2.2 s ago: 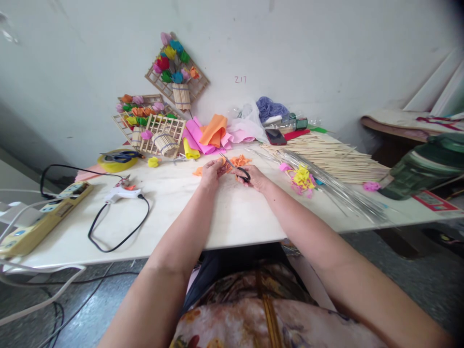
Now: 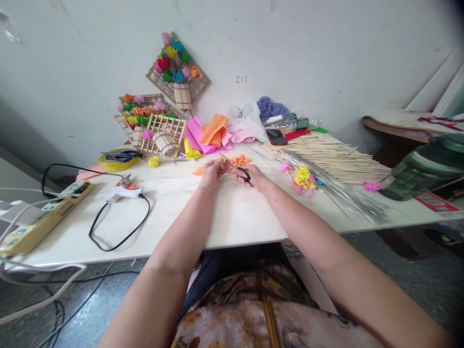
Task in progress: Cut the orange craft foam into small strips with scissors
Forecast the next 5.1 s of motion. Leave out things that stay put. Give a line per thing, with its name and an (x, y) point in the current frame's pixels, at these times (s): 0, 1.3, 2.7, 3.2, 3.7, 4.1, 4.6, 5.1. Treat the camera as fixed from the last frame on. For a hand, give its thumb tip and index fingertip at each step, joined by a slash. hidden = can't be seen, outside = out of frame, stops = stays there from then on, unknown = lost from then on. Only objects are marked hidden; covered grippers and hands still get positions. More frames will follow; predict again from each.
black-handled scissors: (238, 169) (240, 171) hidden hidden (249, 159) stops
small orange foam piece: (222, 162) (222, 162) hidden (199, 171) stops
left hand: (224, 159)/(224, 161) (225, 159)/(223, 161) (209, 170)/(210, 165) (233, 174)/(236, 174) (234, 171)/(236, 169) (225, 165)/(227, 165) (227, 164)/(225, 160) (234, 162)/(228, 159)

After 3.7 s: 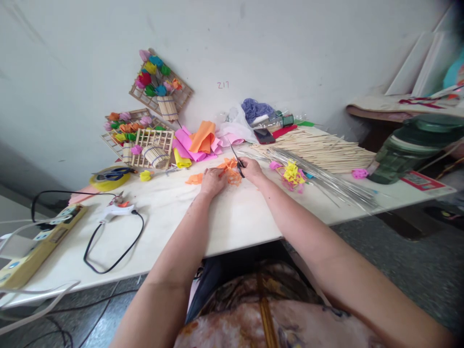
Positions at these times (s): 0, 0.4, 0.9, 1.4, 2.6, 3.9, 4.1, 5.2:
black-handled scissors: (239, 161) (238, 164) (239, 164) (240, 161) (225, 164) (220, 173) stops
small orange foam piece: (223, 167) (219, 172) (220, 171) (226, 167) (206, 159) (201, 158) stops
left hand: (225, 175)/(227, 173) (216, 171)/(218, 170) (218, 170)/(215, 166) (223, 167)/(217, 164) (214, 160)/(210, 164) (206, 162)/(205, 162) stops
right hand: (234, 169)/(232, 163) (230, 169)/(230, 163) (232, 162)/(232, 160) (231, 164)/(233, 157) (219, 166)/(221, 168) (211, 170)/(218, 177) stops

